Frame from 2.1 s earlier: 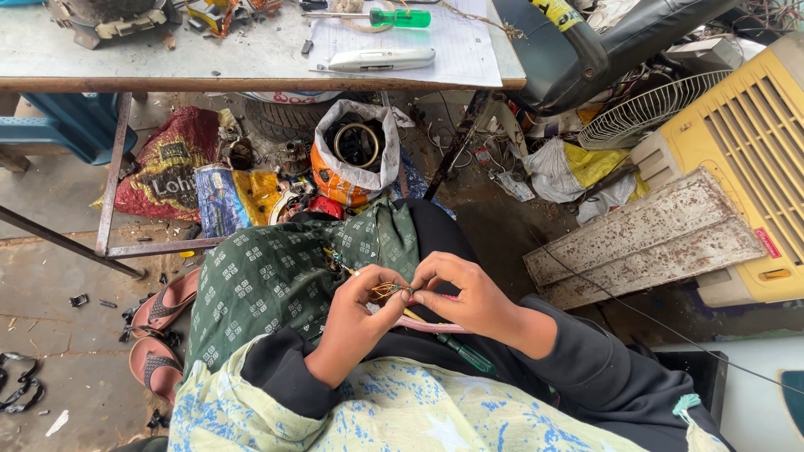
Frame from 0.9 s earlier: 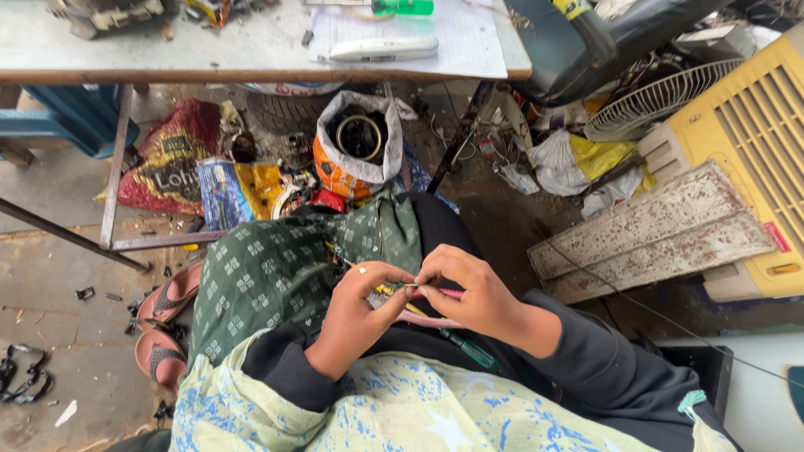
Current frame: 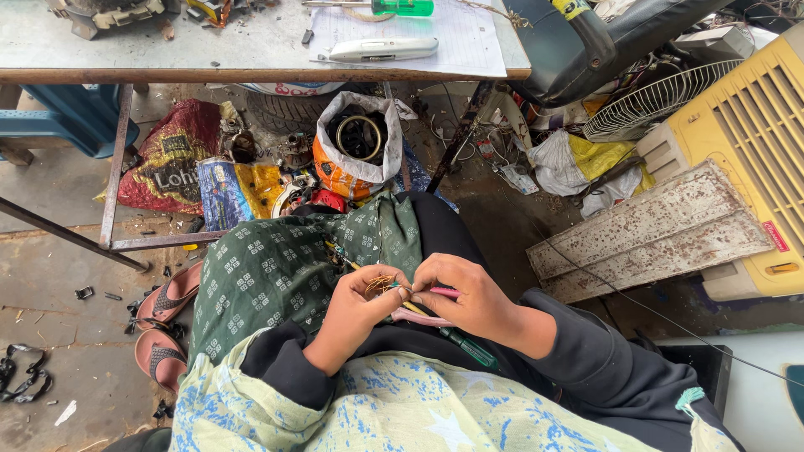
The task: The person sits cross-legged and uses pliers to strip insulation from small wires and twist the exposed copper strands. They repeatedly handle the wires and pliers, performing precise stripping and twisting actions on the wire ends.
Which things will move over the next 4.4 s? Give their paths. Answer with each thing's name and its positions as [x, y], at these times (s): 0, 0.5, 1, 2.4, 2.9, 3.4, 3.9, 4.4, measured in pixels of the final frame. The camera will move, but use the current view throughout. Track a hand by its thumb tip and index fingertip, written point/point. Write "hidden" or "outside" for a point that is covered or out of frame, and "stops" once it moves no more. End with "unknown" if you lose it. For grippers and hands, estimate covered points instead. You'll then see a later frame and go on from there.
small coil of copper wire: [387, 285] [387, 284] [376, 253] [313, 264] [326, 224] [344, 228] [373, 226] [355, 228]
left hand: [402, 291]/[406, 286] [403, 291]/[405, 286] [397, 262]/[396, 256] [335, 269]/[338, 266] [355, 237]/[348, 199] [357, 231]/[349, 221] [368, 250]/[348, 197] [349, 237]/[354, 233]
right hand: [416, 297]/[420, 288] [417, 295]/[418, 288] [596, 255]/[673, 186] [343, 267]/[339, 253] [372, 216]/[369, 203] [379, 237]/[376, 216] [379, 241]/[386, 222] [375, 243]/[373, 222]

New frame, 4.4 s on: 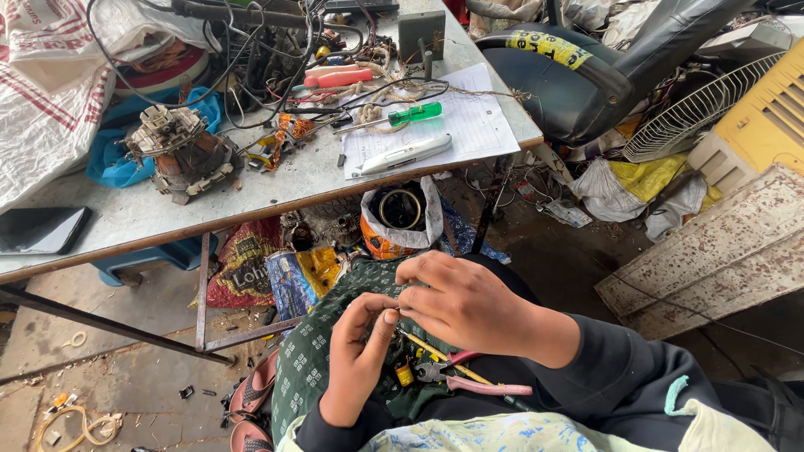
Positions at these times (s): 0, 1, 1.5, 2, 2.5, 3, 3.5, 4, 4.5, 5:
left hand: [394, 312]/[398, 308] [400, 313]/[399, 301] [399, 317]/[401, 305] [396, 315]/[397, 305] [388, 307]/[383, 300] [387, 316]/[384, 309] [389, 315]/[386, 308] [382, 309]/[378, 303] [391, 313]/[390, 305] [391, 313]/[389, 305]
right hand: [412, 318]/[407, 302] [416, 304]/[415, 296] [414, 314]/[413, 301] [410, 313]/[410, 301] [406, 306]/[401, 298] [406, 328]/[397, 310] [398, 324]/[400, 316] [398, 304]/[390, 299] [410, 312]/[410, 304] [407, 303]/[408, 297]

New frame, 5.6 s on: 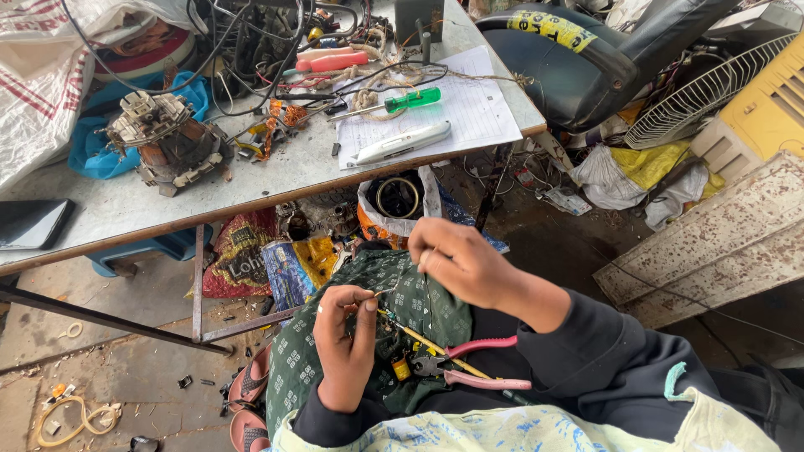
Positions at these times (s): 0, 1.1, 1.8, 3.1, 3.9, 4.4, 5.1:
left hand: [370, 300]/[365, 297] [385, 300]/[382, 297] [382, 302]/[388, 301] [379, 301]/[378, 298] [384, 302]/[378, 299] [386, 302]/[384, 297] [379, 300]/[381, 291]
right hand: [427, 257]/[423, 257] [396, 304]/[391, 291] [398, 297]/[393, 289] [396, 305]/[396, 297] [393, 298]/[391, 293] [395, 294]/[394, 288] [396, 293]/[389, 281]

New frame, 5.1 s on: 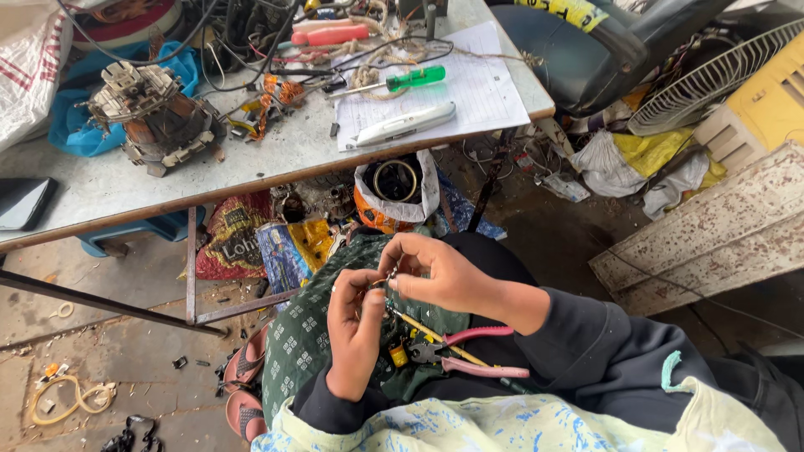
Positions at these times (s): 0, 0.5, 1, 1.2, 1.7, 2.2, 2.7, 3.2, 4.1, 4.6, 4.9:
small coil of copper wire: [383, 280] [387, 282] [387, 288] [378, 299] [385, 284] [405, 292] [400, 301] [394, 296] [400, 301] [405, 295] [408, 292]
left hand: [377, 291]/[380, 281] [383, 291]/[380, 288] [378, 292]/[376, 289] [359, 287]/[358, 287] [385, 291]/[381, 286] [403, 298]/[401, 295] [407, 303]/[404, 303] [402, 297]/[402, 300] [409, 302]/[405, 303] stops
right hand: [395, 284]/[388, 271] [394, 286]/[392, 280] [396, 296]/[397, 293] [398, 301]/[401, 299] [422, 298]/[418, 272] [419, 299]/[416, 288] [416, 301]/[414, 292] [417, 300]/[407, 287] [419, 300]/[415, 294] [419, 293]/[417, 279] [421, 297]/[412, 282]

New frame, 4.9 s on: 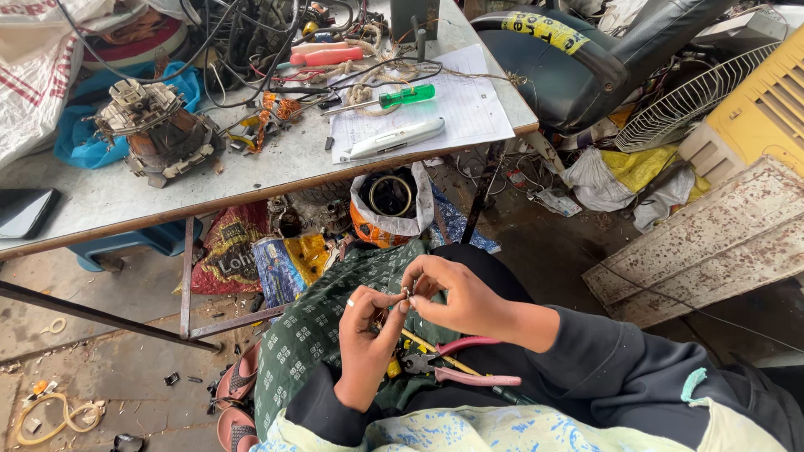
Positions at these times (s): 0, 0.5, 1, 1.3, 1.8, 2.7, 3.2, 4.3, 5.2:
pink-handled cutting pliers: [445, 363] [445, 363] [445, 363] [445, 363] [445, 363] [445, 363] [445, 363] [445, 363] [451, 295]
small coil of copper wire: [404, 298] [405, 299] [408, 298] [404, 307] [401, 300] [402, 299] [406, 297] [401, 296] [374, 280]
left hand: [406, 304]/[402, 303] [409, 306]/[397, 313] [410, 307]/[397, 314] [409, 310]/[397, 320] [406, 306]/[405, 308] [406, 306]/[404, 303] [407, 306]/[407, 301] [392, 301]/[400, 302] [361, 282]/[368, 277]
right hand: [416, 302]/[408, 287] [412, 299]/[401, 277] [414, 301]/[399, 281] [427, 276]/[410, 265] [421, 294]/[409, 286] [417, 302]/[413, 294] [422, 296]/[415, 292] [460, 351]/[461, 332] [472, 289]/[463, 275]

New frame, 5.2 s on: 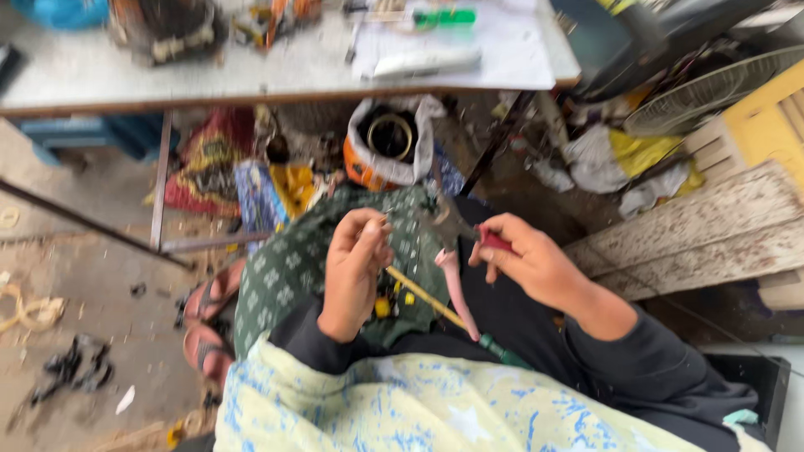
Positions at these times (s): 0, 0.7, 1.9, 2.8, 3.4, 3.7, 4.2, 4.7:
pink-handled cutting pliers: [462, 255] [439, 272] [457, 293] [424, 288] [431, 288] [439, 276] [441, 276] [437, 281]
small coil of copper wire: [384, 226] [401, 234] [422, 251] [395, 240] [402, 242] stops
left hand: [371, 226]/[378, 221] [392, 237]/[401, 236] [416, 256]/[422, 255] [397, 242]/[395, 249] [402, 242]/[406, 248] stops
right hand: [486, 252]/[478, 236] [457, 270]/[445, 260] [447, 304]/[454, 300] [478, 262]/[432, 278] [433, 273]/[416, 296] [461, 243]/[412, 290] [484, 282]/[413, 281] [442, 304]/[415, 283]

